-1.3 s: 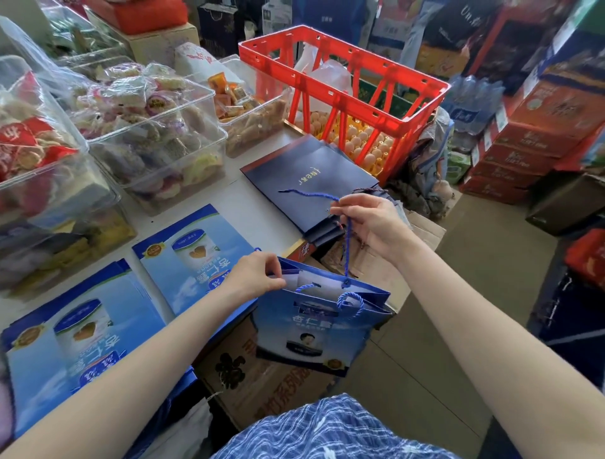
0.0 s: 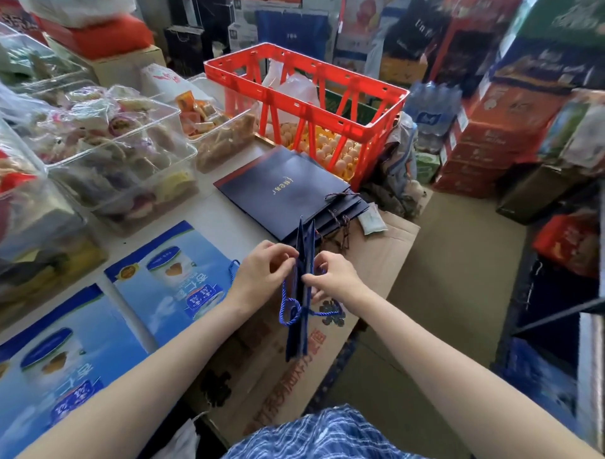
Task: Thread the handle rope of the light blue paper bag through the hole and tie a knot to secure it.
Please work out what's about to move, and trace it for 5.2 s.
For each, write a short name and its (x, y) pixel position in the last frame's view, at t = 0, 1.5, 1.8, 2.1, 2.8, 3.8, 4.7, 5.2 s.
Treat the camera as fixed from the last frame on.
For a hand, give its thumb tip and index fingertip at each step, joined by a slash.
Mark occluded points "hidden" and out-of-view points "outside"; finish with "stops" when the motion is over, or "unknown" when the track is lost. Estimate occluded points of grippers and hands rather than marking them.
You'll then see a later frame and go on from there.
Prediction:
light blue paper bag with rope handles: (301, 298) (286, 311) (282, 318) (280, 329) (281, 322) (289, 338) (297, 331) (275, 299)
left hand: (293, 257)/(300, 255) (277, 249)/(284, 238) (282, 255)/(292, 244) (276, 267)/(288, 257) (287, 283)/(299, 279) (275, 273)/(271, 276) (289, 297)/(283, 302) (252, 264)/(248, 270)
right hand: (306, 280)/(310, 272) (296, 250)/(295, 251) (296, 260)/(300, 259) (297, 265)/(291, 258) (301, 283)/(295, 276) (302, 295)/(306, 287) (305, 285)/(303, 277) (343, 263)/(338, 246)

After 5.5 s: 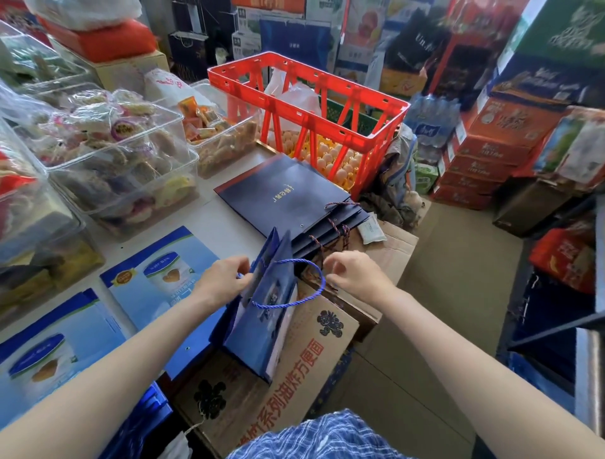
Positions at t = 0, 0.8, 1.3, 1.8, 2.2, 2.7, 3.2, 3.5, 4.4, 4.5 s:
light blue paper bag with rope handles: (263, 308) (264, 334) (273, 335) (263, 327) (266, 339) (261, 328) (257, 329) (258, 327) stops
left hand: (249, 274)/(243, 279) (273, 284)/(267, 292) (280, 289)/(275, 280) (287, 272)/(276, 291) (281, 284)/(279, 286) (280, 277)/(277, 279) (277, 275)/(278, 273) (276, 273)/(279, 270) (275, 277)/(268, 276) (275, 276)/(273, 275)
right hand: (327, 273)/(322, 265) (290, 275)/(290, 273) (299, 289)/(306, 289) (275, 291)/(277, 284) (283, 288)/(288, 287) (284, 279)/(285, 275) (284, 272)/(278, 270) (284, 272)/(278, 268) stops

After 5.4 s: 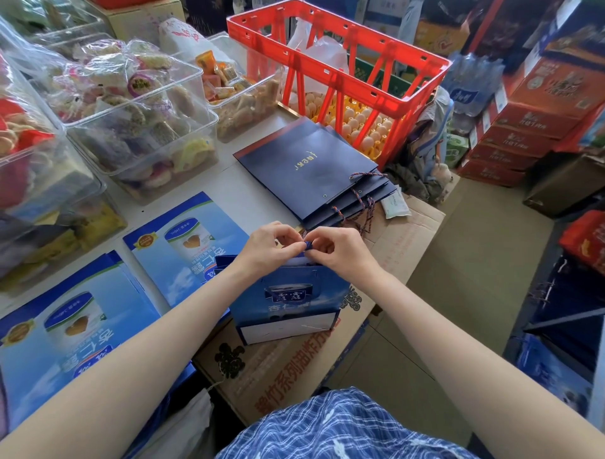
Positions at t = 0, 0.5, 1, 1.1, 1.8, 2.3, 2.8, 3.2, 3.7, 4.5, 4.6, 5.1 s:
left hand: (305, 243)/(303, 245) (292, 240)/(289, 254) (314, 254)/(314, 257) (308, 250)/(309, 252) (295, 225)/(296, 230) (254, 262)/(253, 257) (257, 260)/(260, 264) (261, 266)/(267, 262) (261, 257)/(261, 243) (301, 286)/(300, 283) (299, 280)/(300, 277) (303, 260)/(305, 271)
right hand: (306, 252)/(303, 245) (310, 246)/(308, 238) (315, 255)/(313, 248) (315, 260)/(313, 251) (321, 250)/(313, 243) (298, 246)/(295, 248) (267, 265)/(269, 260) (270, 261)/(273, 258) (278, 272)/(272, 274) (319, 269)/(300, 271) (316, 271)/(304, 276) (312, 249)/(311, 252)

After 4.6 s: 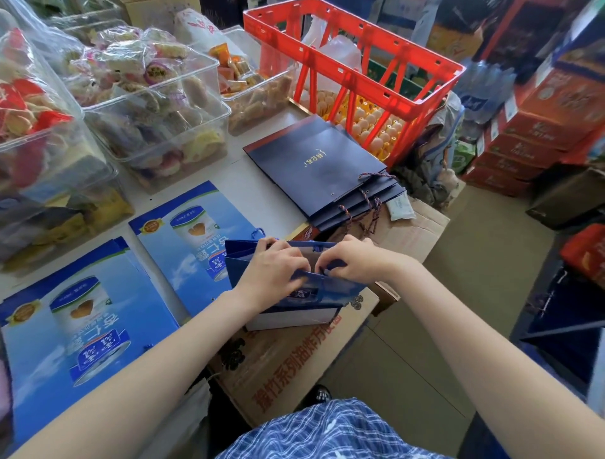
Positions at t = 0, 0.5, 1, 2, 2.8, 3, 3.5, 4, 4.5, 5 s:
left hand: (307, 275)/(307, 272) (312, 255)/(314, 266) (332, 251)/(329, 268) (315, 238)/(313, 241) (312, 233)/(314, 231) (310, 224)/(310, 232) (326, 236)/(322, 236) (317, 227)/(318, 236) (318, 241)/(319, 230) (315, 242)/(316, 238)
right hand: (324, 267)/(311, 271) (322, 245)/(320, 247) (327, 236)/(328, 236) (322, 244)/(315, 244) (325, 237)/(320, 232) (328, 237)/(325, 234) (334, 226)/(334, 222) (324, 242)/(318, 240) stops

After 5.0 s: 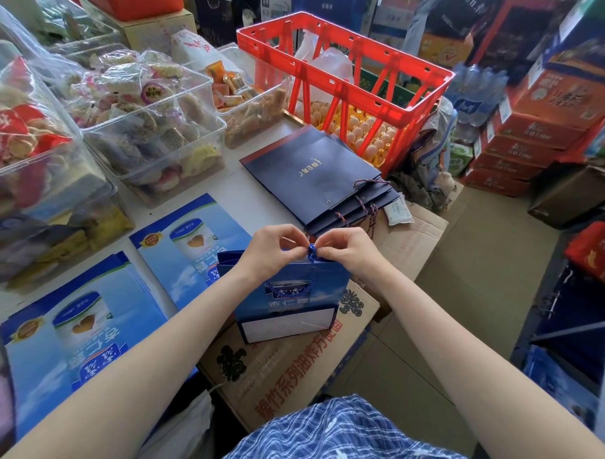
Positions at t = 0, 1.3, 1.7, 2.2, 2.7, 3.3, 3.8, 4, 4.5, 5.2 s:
light blue paper bag with rope handles: (285, 297) (277, 291) (279, 286) (279, 286) (289, 275) (297, 262) (326, 274) (338, 279) (341, 271) (341, 269)
left hand: (308, 250)/(309, 247) (300, 256)/(298, 254) (302, 252)/(304, 245) (302, 254)/(306, 248) (255, 253)/(251, 273) (307, 197)/(322, 192) (329, 249)/(320, 253) (346, 259)/(340, 261) (353, 260)/(336, 259) (332, 281)/(332, 280)
right hand: (316, 250)/(313, 249) (308, 280)/(323, 285) (294, 264)/(303, 271) (305, 262)/(303, 265) (316, 255)/(318, 263) (338, 211)/(323, 217) (322, 215)/(316, 215) (332, 218)/(325, 218) (352, 218)/(347, 219) (357, 252)/(365, 257)

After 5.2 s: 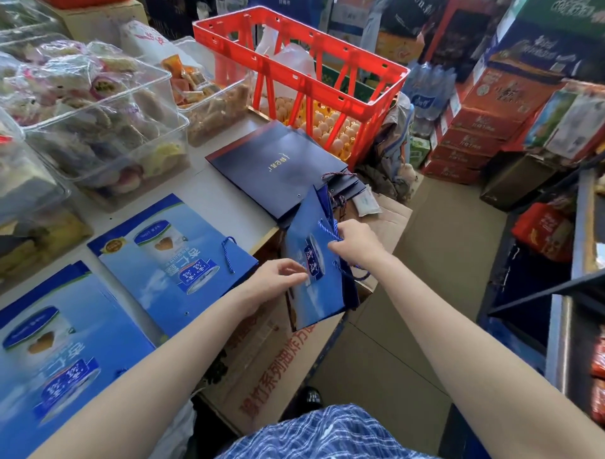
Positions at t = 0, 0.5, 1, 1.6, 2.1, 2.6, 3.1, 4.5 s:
light blue paper bag with rope handles: (317, 260) (298, 174) (86, 320) (53, 368) (49, 366) stops
light blue paper bag with rope handles: (172, 262) (172, 262) (172, 262) (172, 262) (172, 262) (172, 262) (175, 259) (235, 284)
left hand: (309, 272)/(309, 271) (240, 252)/(237, 261) (27, 410)/(12, 387) (53, 438)/outside (43, 449)/outside (73, 417)/(60, 401) (169, 335)/(159, 325) (212, 324)/(210, 333)
right hand: (331, 242)/(338, 246) (334, 156)/(336, 161) (114, 372)/(120, 378) (87, 410)/(135, 335) (104, 399)/(129, 337) (173, 330)/(173, 299) (239, 268)/(234, 263) (252, 221)/(235, 218)

